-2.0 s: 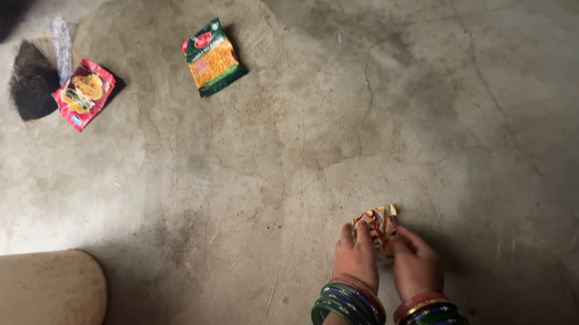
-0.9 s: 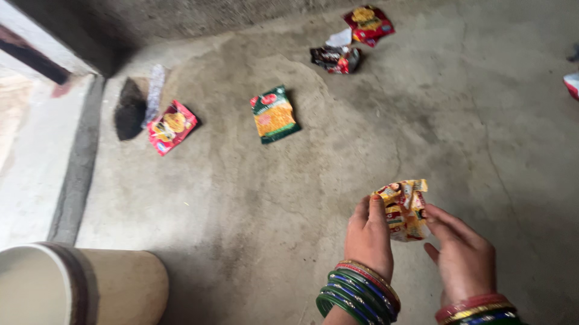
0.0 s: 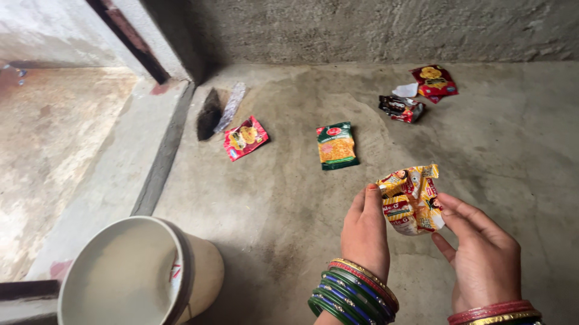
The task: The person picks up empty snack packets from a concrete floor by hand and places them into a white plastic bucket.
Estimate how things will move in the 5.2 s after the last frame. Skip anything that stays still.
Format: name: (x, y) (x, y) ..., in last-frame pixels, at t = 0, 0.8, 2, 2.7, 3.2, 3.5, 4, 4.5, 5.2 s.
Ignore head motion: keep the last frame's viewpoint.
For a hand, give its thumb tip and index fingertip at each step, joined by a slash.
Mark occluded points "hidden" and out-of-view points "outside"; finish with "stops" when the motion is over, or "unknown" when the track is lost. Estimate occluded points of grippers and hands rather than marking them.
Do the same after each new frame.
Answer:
yellow Parle-G biscuit wrapper: (410, 200) (350, 185) (269, 202) (210, 222) (213, 236) (208, 240) (187, 232) (164, 255) (164, 255)
left hand: (369, 186)/(378, 187) (268, 195)/(293, 187) (129, 252)/(168, 235) (43, 290)/(94, 265) (73, 292)/(106, 270) (76, 294)/(105, 275) (47, 285)/(87, 267) (24, 282)/(67, 261) (75, 211)/(126, 199)
right hand: (447, 210)/(441, 198) (360, 205)/(354, 190) (229, 232)/(226, 218) (150, 256)/(151, 241) (149, 263)/(151, 250) (148, 268)/(150, 255) (126, 255)/(132, 240) (127, 252)/(132, 237) (159, 195)/(167, 182)

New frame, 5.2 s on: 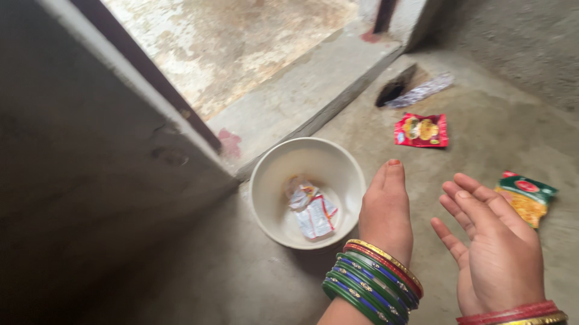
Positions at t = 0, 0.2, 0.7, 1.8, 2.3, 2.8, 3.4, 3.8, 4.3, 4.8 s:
left hand: (391, 162)/(401, 166) (448, 157)/(447, 158) outside/(560, 163) outside outside outside outside outside outside (545, 211)/(523, 212)
right hand: (468, 195)/(457, 180) (534, 202)/(517, 184) outside outside outside outside outside outside outside outside

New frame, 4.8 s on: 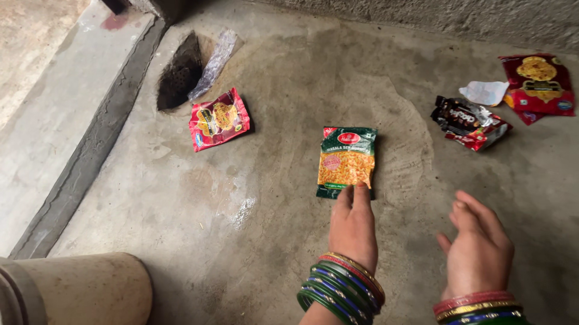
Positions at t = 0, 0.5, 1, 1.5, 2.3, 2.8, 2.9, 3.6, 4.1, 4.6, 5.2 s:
green Haldiram's snack packet: (346, 162) (346, 162) (346, 162) (346, 162) (303, 177) (308, 177) (307, 179) (281, 180) (182, 204) hidden hidden
left hand: (359, 183)/(351, 184) (371, 222)/(361, 218) (359, 195)/(351, 195) (318, 181)/(307, 174) (317, 172)/(303, 176) (320, 173)/(314, 178) (317, 170)/(312, 176) (292, 160)/(305, 170) (239, 158)/(270, 174) (74, 158)/(159, 167) outside
right hand: (459, 205)/(458, 193) (450, 231)/(462, 225) (408, 198)/(420, 190) (364, 179)/(376, 171) (354, 183)/(375, 174) (354, 184)/(369, 175) (356, 184)/(366, 174) (351, 177)/(354, 163) (331, 171)/(335, 147) (263, 166)/(278, 118) (2, 208)/(25, 128)

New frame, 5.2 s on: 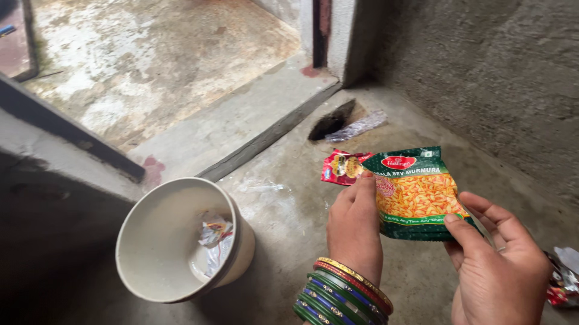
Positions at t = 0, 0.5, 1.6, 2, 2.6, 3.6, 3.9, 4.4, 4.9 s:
green Haldiram's snack packet: (414, 194) (364, 195) (262, 198) (266, 201) (243, 223) (243, 240) (226, 262) stops
left hand: (364, 173)/(384, 198) (294, 180)/(320, 196) (154, 205)/(192, 211) (168, 202)/(197, 211) (136, 230)/(168, 226) (145, 249)/(176, 246) (140, 249)/(166, 244) (159, 214)/(187, 213) (231, 172)/(247, 175)
right hand: (450, 219)/(464, 200) (386, 219)/(400, 198) (242, 213)/(249, 194) (245, 208)/(251, 193) (210, 232)/(219, 218) (206, 245)/(213, 229) (197, 240)/(208, 221) (226, 217)/(236, 205) (287, 184)/(293, 173)

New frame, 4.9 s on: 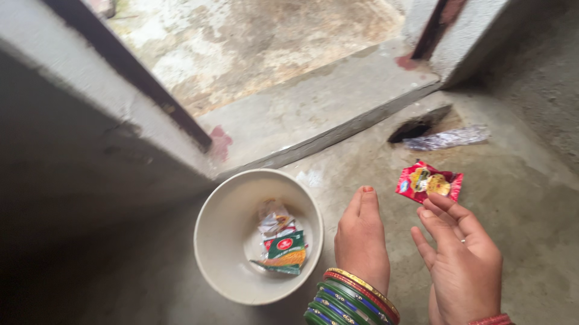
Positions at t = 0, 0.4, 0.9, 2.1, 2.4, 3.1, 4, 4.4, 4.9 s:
left hand: (366, 187)/(365, 185) (416, 176)/(417, 176) (453, 152)/(459, 153) (499, 136)/(492, 146) (460, 125)/(450, 133) (427, 126)/(418, 135) (405, 156)/(389, 161) (399, 161)/(382, 164) (410, 166)/(395, 169)
right hand: (429, 214)/(430, 198) (487, 211)/(495, 197) (529, 184)/(533, 171) (561, 167)/(558, 156) (516, 145)/(513, 138) (474, 144)/(481, 140) (431, 174)/(446, 173) (435, 183)/(449, 181) (439, 186)/(449, 186)

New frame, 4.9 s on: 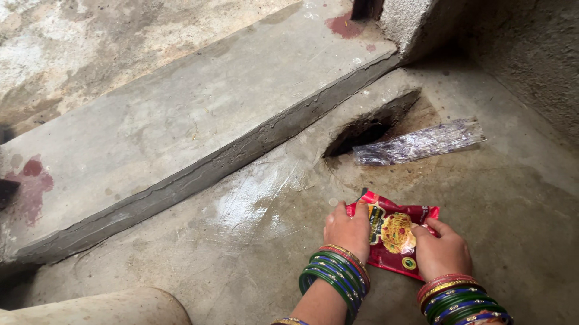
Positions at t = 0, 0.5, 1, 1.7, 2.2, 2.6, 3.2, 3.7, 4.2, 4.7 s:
red noodle snack packet: (394, 232) (390, 234) (397, 212) (391, 217) (355, 225) (295, 247) outside outside outside outside
left hand: (361, 201)/(339, 202) (343, 199)/(331, 202) (338, 188)/(338, 193) (302, 216)/(302, 208) (191, 273)/(222, 252) outside/(16, 323) unknown
right hand: (416, 227)/(431, 221) (430, 225)/(444, 211) (448, 214)/(451, 204) (469, 224)/(466, 207) (463, 246)/(460, 217) (426, 322)/(428, 254) unknown

